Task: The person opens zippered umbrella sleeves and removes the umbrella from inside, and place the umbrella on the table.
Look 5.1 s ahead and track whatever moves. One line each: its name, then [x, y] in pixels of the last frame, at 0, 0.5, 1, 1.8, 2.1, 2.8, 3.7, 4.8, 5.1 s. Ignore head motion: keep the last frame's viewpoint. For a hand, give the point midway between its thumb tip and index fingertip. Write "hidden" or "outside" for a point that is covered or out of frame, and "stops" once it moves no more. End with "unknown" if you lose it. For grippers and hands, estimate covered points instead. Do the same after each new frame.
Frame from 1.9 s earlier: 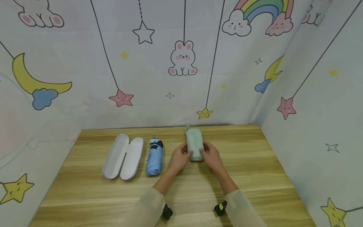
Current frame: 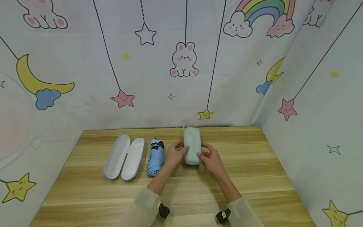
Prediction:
mint green zippered umbrella case: [192, 146] [191, 151] [193, 151] [197, 151] [198, 151] [197, 155] stops
left hand: [183, 142] [185, 144] [188, 144] [193, 146] [194, 147] [194, 152] stops
right hand: [195, 148] [195, 150] [201, 142] [204, 137] [204, 138] [204, 147] stops

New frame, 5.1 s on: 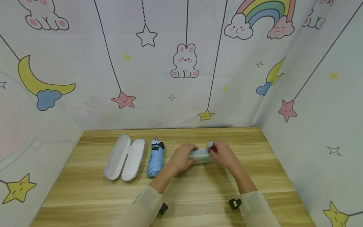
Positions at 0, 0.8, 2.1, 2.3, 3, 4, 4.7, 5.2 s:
left hand: [194, 154] [194, 153] [194, 153] [194, 152] [193, 147] [192, 146] stops
right hand: [206, 149] [210, 151] [212, 153] [211, 152] [212, 143] [204, 142] [205, 140] [206, 140]

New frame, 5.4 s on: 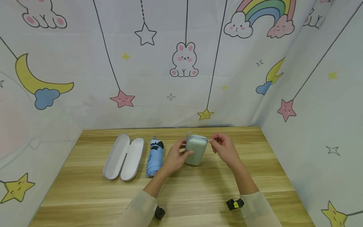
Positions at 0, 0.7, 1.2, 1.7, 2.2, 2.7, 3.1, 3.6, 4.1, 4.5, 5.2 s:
mint green zippered umbrella case: [196, 150] [193, 151] [193, 155] [192, 155] [193, 155] [193, 155] [191, 159] stops
left hand: [189, 145] [187, 145] [187, 147] [186, 147] [186, 146] [186, 146] [184, 151] [184, 154] [184, 152] [192, 151] [196, 160]
right hand: [206, 140] [201, 138] [202, 138] [203, 139] [203, 141] [202, 141] [200, 144] [200, 149] stops

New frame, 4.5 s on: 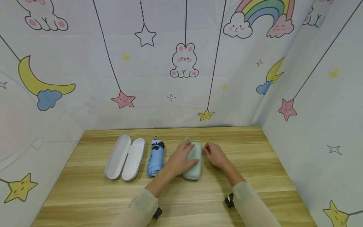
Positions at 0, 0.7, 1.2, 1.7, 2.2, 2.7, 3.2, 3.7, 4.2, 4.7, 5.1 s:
left hand: [193, 151] [197, 160] [197, 160] unknown

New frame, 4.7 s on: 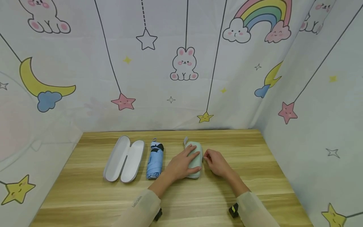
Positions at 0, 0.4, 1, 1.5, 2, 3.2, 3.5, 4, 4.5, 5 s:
right hand: [201, 157] [200, 157] [200, 158] [200, 159] [200, 159] [200, 162] [200, 163] [200, 164] stops

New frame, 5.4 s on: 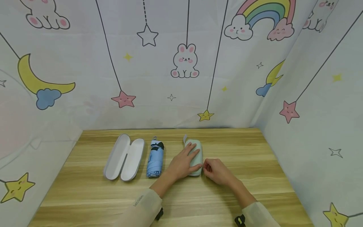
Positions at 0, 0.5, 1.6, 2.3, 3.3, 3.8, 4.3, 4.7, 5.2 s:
right hand: [200, 168] [200, 171] [200, 173] [198, 175] [195, 177] [197, 177] [202, 178] [208, 175] [214, 166]

